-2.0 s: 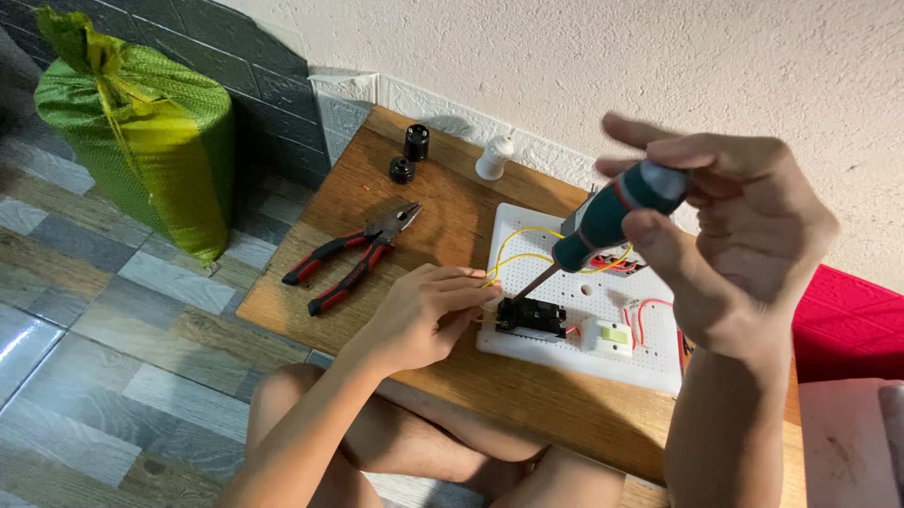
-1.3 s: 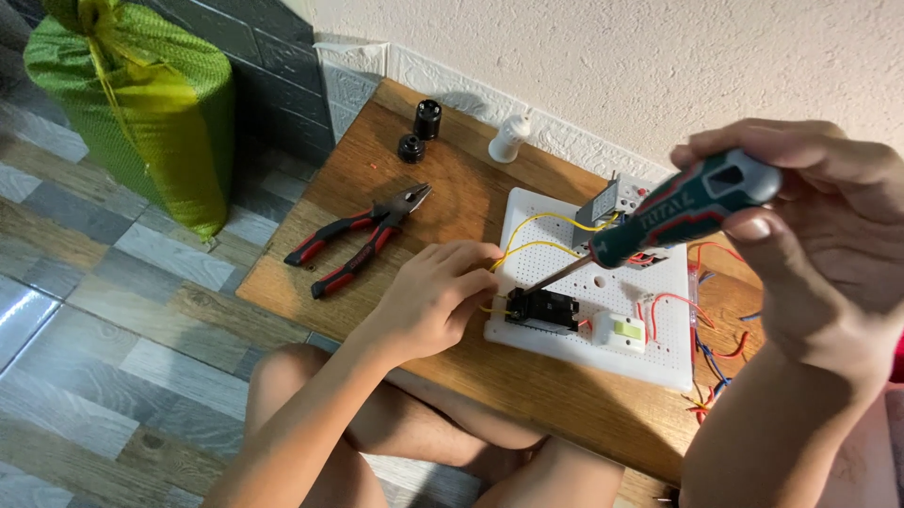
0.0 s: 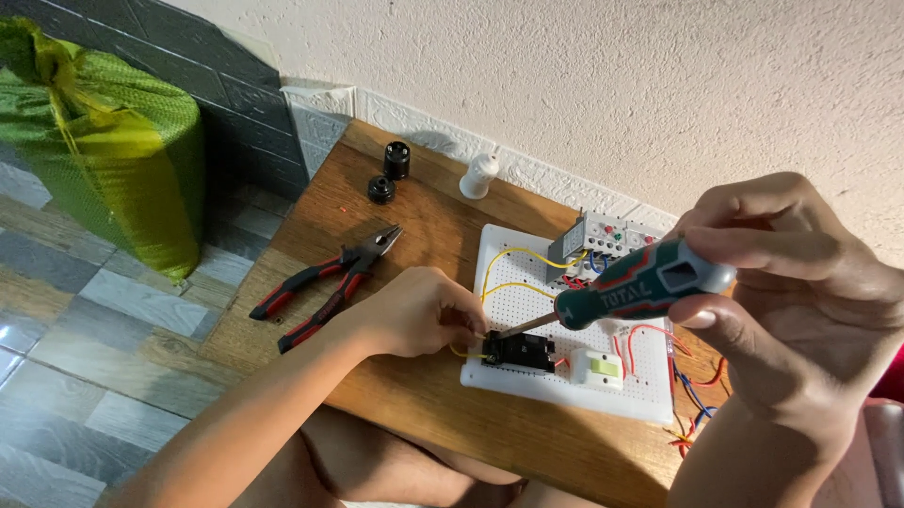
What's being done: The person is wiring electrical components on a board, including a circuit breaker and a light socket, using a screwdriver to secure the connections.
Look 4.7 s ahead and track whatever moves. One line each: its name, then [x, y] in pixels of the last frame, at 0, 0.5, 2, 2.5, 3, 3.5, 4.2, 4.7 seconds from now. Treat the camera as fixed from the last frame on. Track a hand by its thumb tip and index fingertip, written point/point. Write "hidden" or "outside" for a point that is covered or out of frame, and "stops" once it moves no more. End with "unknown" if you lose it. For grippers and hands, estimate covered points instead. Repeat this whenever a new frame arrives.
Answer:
green-handled screwdriver: [610, 296] [617, 284] [646, 288] [658, 301] [661, 304] [674, 324] [673, 301] [663, 321]
left hand: [474, 343]/[478, 340] [473, 339]/[499, 310] [468, 332]/[496, 316] [471, 335]/[497, 321] stops
right hand: [690, 311]/[710, 242] [693, 274]/[689, 228] [679, 275]/[693, 214] [718, 287]/[684, 214] [642, 325]/[675, 238] [711, 315]/[697, 260] [655, 330]/[702, 239] [693, 338]/[697, 258]

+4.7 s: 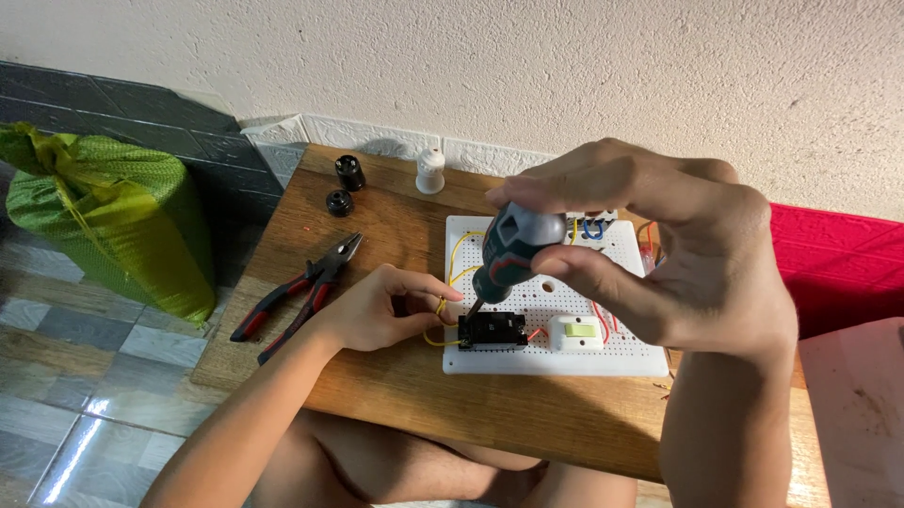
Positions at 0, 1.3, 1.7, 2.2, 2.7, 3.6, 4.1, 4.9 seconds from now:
green-handled screwdriver: [504, 260] [518, 270] [511, 248] [516, 271] [498, 276] [500, 266] [528, 268] [520, 286]
yellow wire: [462, 274] [463, 272] [462, 273] [460, 276] [452, 281] [446, 306] hidden hidden
left hand: [444, 319]/[462, 307] [443, 318]/[463, 306] [442, 320]/[461, 304] [442, 320]/[463, 306] [441, 322]/[459, 303] [460, 353]/[455, 329] [495, 356]/[460, 339] [484, 354]/[472, 330]
right hand: [535, 270]/[524, 193] [576, 270]/[513, 220] [483, 268]/[496, 189] [555, 267]/[491, 188] [517, 293]/[482, 221] [492, 282]/[461, 211] [513, 251]/[492, 196] [486, 260]/[493, 203]

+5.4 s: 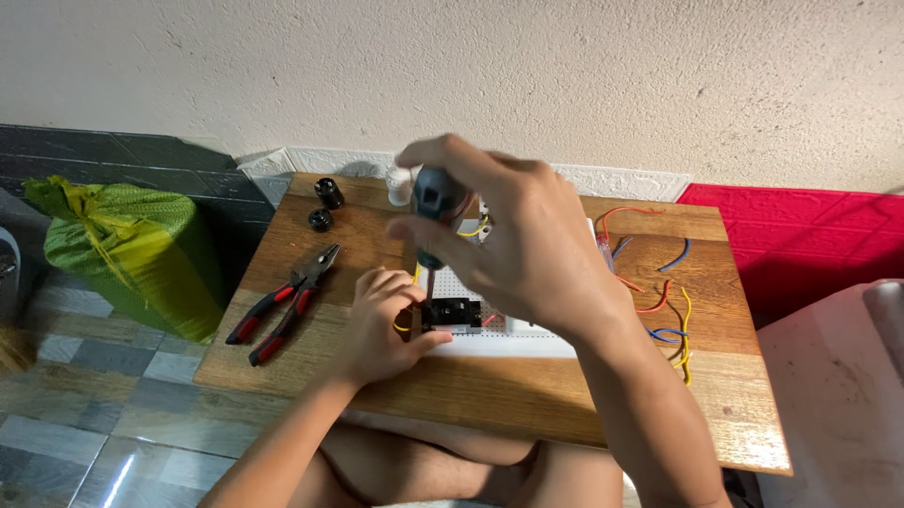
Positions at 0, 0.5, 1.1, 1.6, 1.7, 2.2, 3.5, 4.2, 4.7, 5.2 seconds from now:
green-handled screwdriver: [435, 223] [693, 190] [725, 210] [766, 203] [754, 208] [721, 194] [606, 170] [586, 182] [575, 186] [572, 185]
red wire: hidden [572, 289] [572, 289] [572, 289] [572, 289] hidden [453, 195] [442, 202] stops
white perforated board with electrical components: [497, 317] [493, 290] [470, 292] [468, 283] stops
left hand: [453, 338]/[423, 307] [422, 322]/[404, 286] [400, 322]/[383, 288] [400, 306]/[382, 283] [445, 309]/[438, 291] [560, 292]/[587, 292] [479, 214]/[475, 223] stops
right hand: [391, 229]/[405, 173] [759, 37]/[766, 46] [820, 38]/[822, 45] [885, 34]/[838, 76] [862, 36]/[828, 70] [788, 33]/[810, 13] [632, 46]/[658, 20] [601, 68]/[628, 21] [584, 74]/[614, 35] [573, 77]/[605, 33]

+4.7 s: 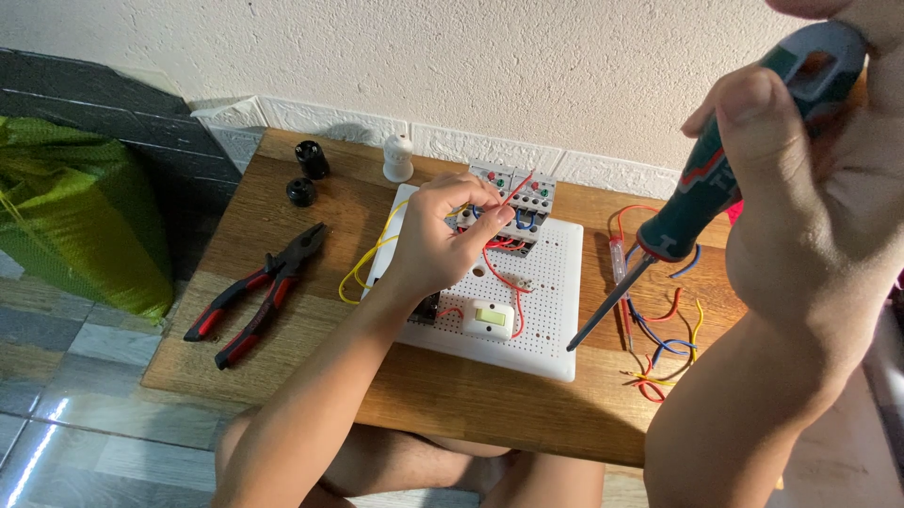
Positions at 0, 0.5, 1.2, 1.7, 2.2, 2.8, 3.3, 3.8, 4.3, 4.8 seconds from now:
green-handled screwdriver: [685, 214] [685, 214] [685, 213] [690, 144] [696, 115] [668, 113] [639, 88] [617, 92] [637, 88] [637, 90]
red wire: [499, 212] [500, 212] [501, 213] [504, 226] [512, 238] [519, 250] [521, 248] [530, 248] [527, 236] [533, 249]
left hand: [507, 212]/[500, 220] [510, 212]/[500, 220] [511, 214]/[502, 220] [519, 222]/[502, 229] [525, 236]/[507, 246] [528, 247]/[507, 252] [523, 248]/[506, 255] [522, 254]/[518, 249] [540, 228]/[527, 236] [537, 246]/[525, 262]
right hand: [750, 75]/[782, 23] [734, 76]/[776, 18] [729, 76]/[771, 18] [755, 31]/[808, 30] [776, 3]/[817, 27] [745, 40]/[762, 6] [704, 47]/outside outside [705, 17]/outside [678, 22]/outside

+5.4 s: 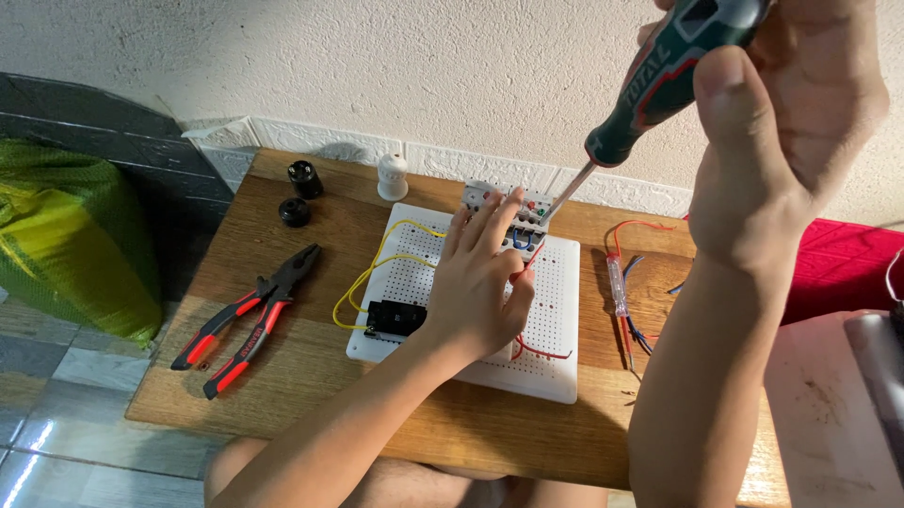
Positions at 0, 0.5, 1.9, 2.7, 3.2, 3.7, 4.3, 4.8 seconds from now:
right hand: [723, 53]/outside [674, 48]/[743, 23] [689, 47]/[761, 8] [750, 62]/outside [682, 60]/[754, 6] [681, 61]/[731, 29] [723, 55]/outside [723, 63]/outside

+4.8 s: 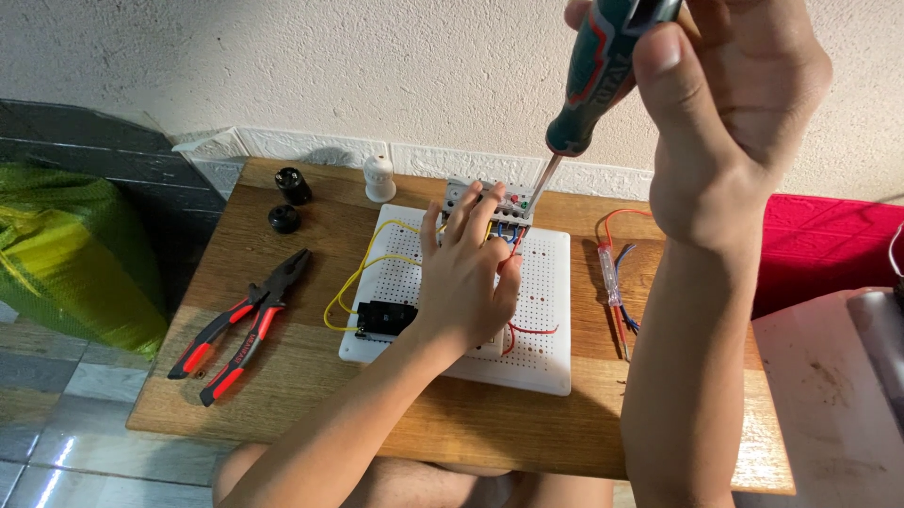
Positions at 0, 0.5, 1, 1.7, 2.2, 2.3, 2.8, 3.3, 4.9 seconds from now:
right hand: [661, 42]/outside [622, 38]/[680, 2] [615, 57]/[683, 6] [660, 35]/outside [599, 50]/[659, 13] [613, 49]/[644, 8] [596, 63]/[662, 0] [645, 51]/outside [616, 50]/[649, 38]

